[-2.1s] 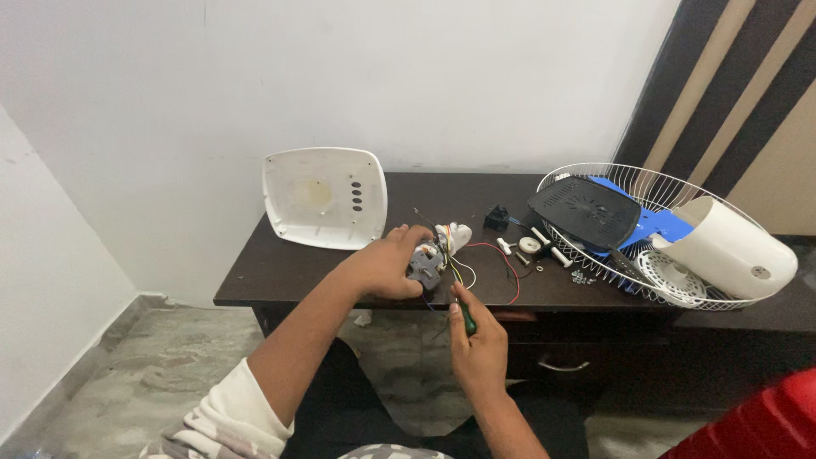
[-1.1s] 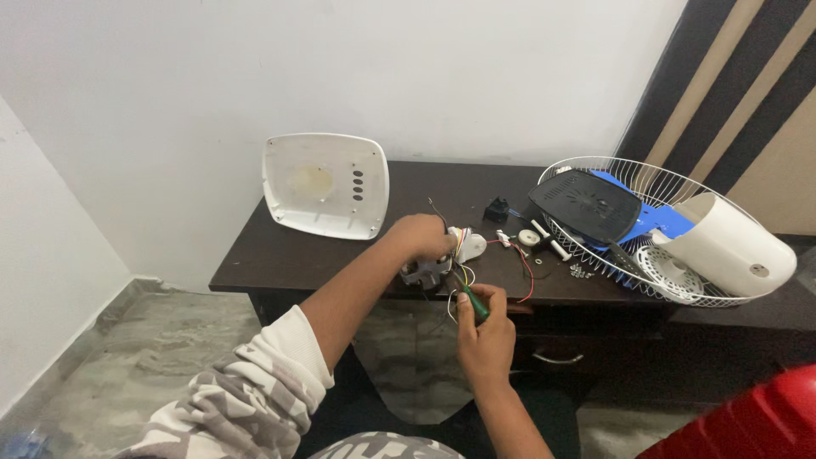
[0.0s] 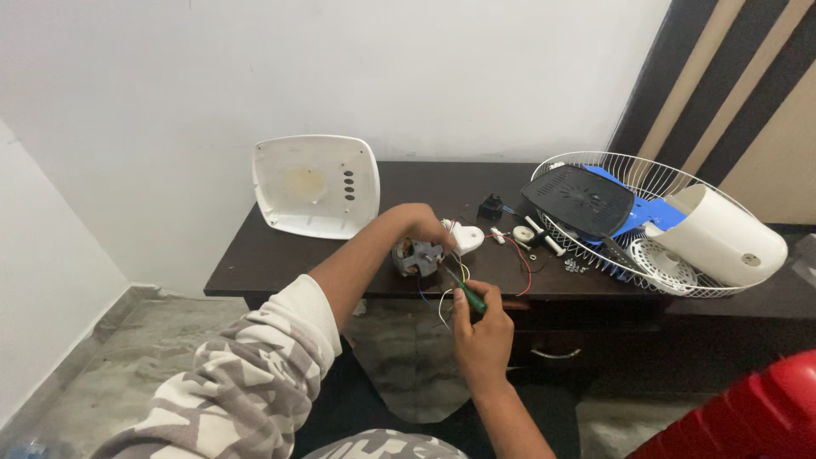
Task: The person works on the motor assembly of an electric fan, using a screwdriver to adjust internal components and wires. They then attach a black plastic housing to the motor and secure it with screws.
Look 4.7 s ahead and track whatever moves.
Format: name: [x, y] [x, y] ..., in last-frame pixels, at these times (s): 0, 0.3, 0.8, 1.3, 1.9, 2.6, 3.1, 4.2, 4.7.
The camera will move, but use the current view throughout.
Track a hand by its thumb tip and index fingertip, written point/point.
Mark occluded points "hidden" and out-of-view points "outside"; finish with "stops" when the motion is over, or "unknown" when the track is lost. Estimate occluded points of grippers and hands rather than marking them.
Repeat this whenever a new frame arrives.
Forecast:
green-handled screwdriver: [468, 292] [465, 289] [465, 288] [464, 283] [461, 274] [467, 272] [466, 279] stops
right hand: [458, 293]/[465, 287] [455, 289]/[464, 284] [456, 286]/[467, 282] [460, 282]/[471, 291] [462, 271]/[475, 273] [463, 281]/[478, 268] [464, 282]/[477, 280] [466, 279]/[481, 292] [467, 277]/[483, 285]

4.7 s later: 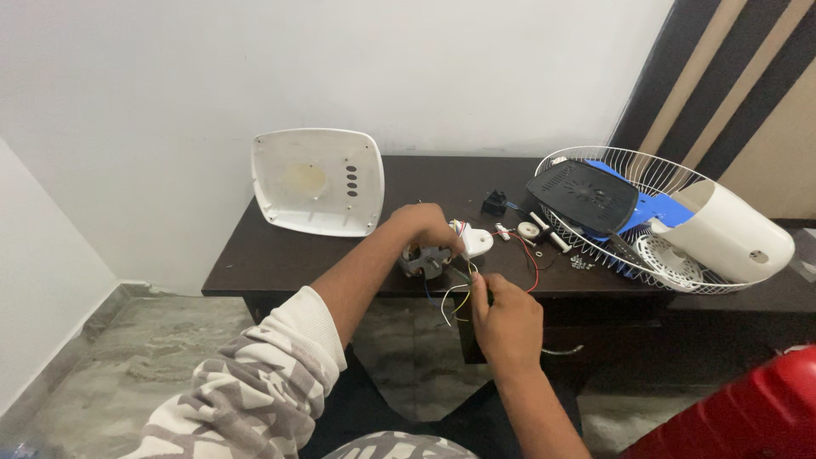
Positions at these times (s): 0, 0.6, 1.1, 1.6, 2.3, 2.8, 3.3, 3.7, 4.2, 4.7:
right hand: [473, 278]/[488, 285] [460, 283]/[477, 268] [464, 286]/[476, 283] [462, 286]/[481, 277] [472, 279]/[482, 292] [467, 281]/[483, 288] [461, 277]/[473, 285] [471, 286]/[474, 271] stops

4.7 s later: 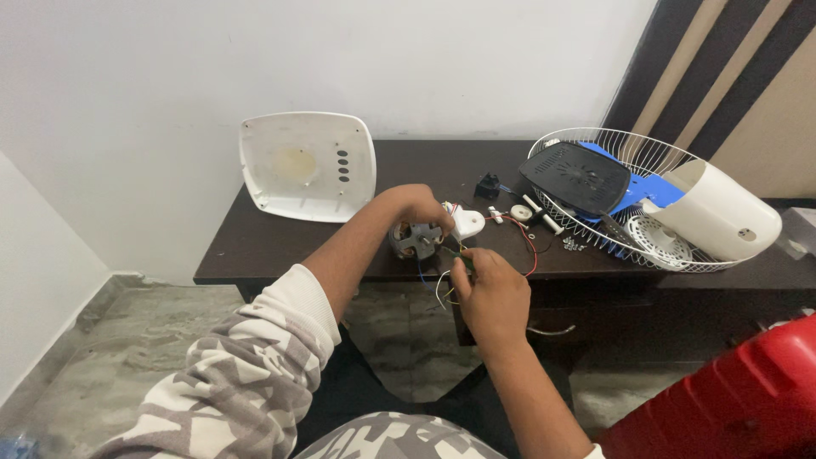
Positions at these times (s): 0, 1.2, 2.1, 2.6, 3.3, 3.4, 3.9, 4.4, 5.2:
green-handled screwdriver: [463, 259] [448, 253] [457, 260] [448, 256] [452, 256] [455, 257] [451, 256] [451, 272] [495, 214]
left hand: [441, 235]/[426, 227] [442, 236]/[426, 228] [445, 237]/[429, 228] [444, 237]/[431, 231] [447, 245]/[435, 231] [447, 246]/[434, 232] [450, 249]/[436, 233] [445, 239]/[436, 227] [448, 227]/[433, 217]
right hand: [456, 260]/[465, 255] [450, 267]/[456, 254] [455, 270]/[461, 255] [452, 273]/[459, 266] [453, 255]/[457, 258] [453, 259]/[458, 261] [449, 272]/[455, 271] [446, 267]/[452, 275] [503, 227]/[503, 210]

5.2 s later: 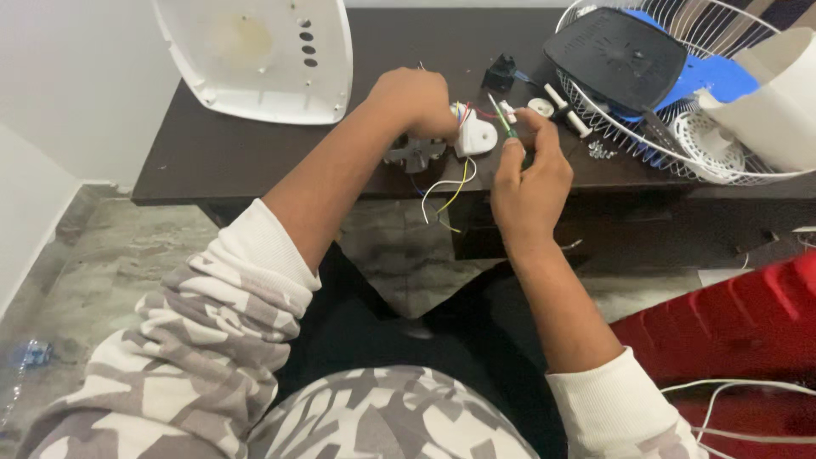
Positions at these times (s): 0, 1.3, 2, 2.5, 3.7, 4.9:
green-handled screwdriver: [507, 128] [490, 50] [488, 34] hidden [478, 40] [478, 40]
fan motor with white bracket and wires: [416, 147] [424, 119] [406, 106] [406, 106] [429, 110] [419, 107]
left hand: [444, 142]/[425, 128] [444, 69]/[438, 67] [400, 154]/[358, 74] [405, 166]/[360, 90] [417, 160]/[376, 56] [455, 138]/[401, 71]
right hand: [517, 146]/[519, 121] [476, 105]/[479, 115] [481, 111]/[477, 72] [481, 116]/[468, 79] [458, 138]/[460, 116] [503, 54]/[519, 26]

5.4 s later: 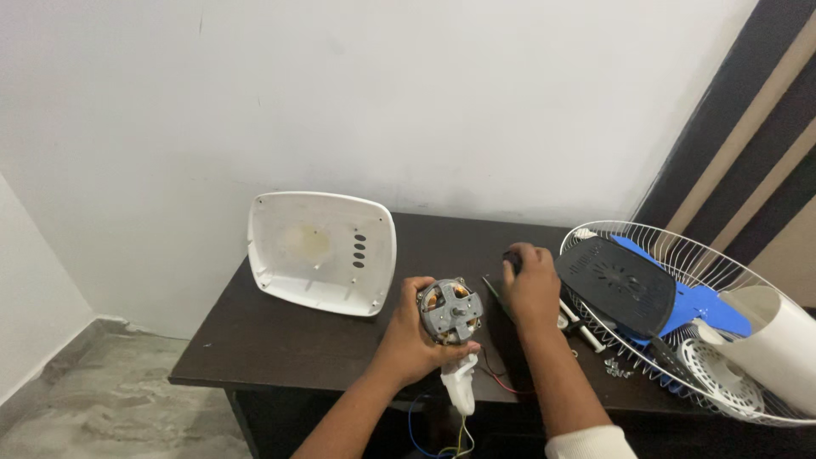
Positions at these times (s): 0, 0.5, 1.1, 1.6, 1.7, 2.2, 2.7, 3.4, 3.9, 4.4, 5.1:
small black plastic gear housing: [513, 261] [478, 316] [470, 333] [487, 330] [517, 321] [536, 322] [517, 342] [511, 337] [492, 334] [508, 326] [483, 320]
right hand: [503, 262]/[516, 242] [478, 338]/[476, 300] [470, 357]/[495, 297] [481, 348]/[500, 304] [513, 330]/[537, 292] [546, 323]/[527, 308] [527, 333]/[521, 307] [516, 335]/[519, 318] [507, 332]/[508, 318] [518, 327]/[526, 307] [493, 322]/[488, 322]

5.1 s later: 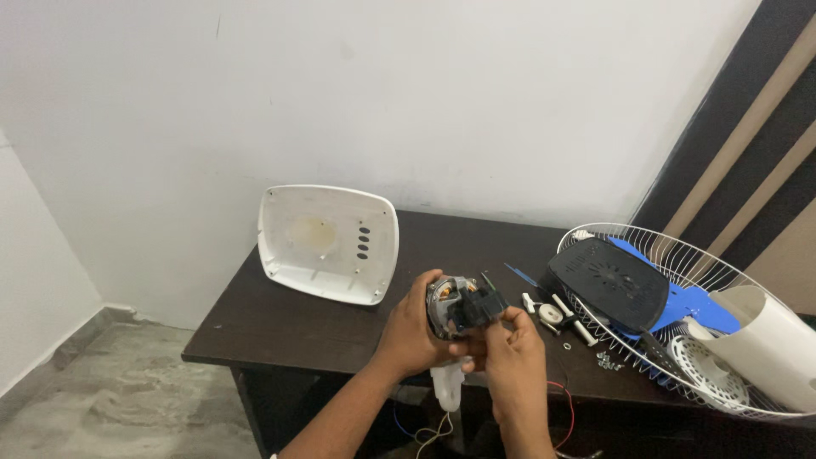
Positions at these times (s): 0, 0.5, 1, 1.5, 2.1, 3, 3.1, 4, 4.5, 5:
fan motor with white bracket and wires: [453, 307] [452, 305] [450, 305] [452, 308] [454, 308] [443, 361] [439, 380] [467, 421] [436, 433] [433, 437]
small black plastic gear housing: [481, 307] [475, 306] [465, 300] [464, 311] [466, 315] [476, 374] [483, 402] [529, 439] [502, 438] [498, 441]
left hand: [469, 341]/[440, 271] [476, 346]/[438, 270] [474, 343]/[438, 270] [474, 342]/[440, 273] [474, 346]/[440, 277] [461, 389]/[430, 323] [458, 409]/[424, 348] outside/[373, 434] outside/[415, 444] outside/[400, 417]
right hand: [490, 312]/[486, 313] [498, 304]/[497, 299] [470, 315]/[481, 283] [472, 325]/[474, 287] [479, 331]/[500, 292] [449, 380]/[501, 338] [454, 416]/[507, 370] [473, 447]/[518, 399] outside/[490, 402] outside/[489, 401]

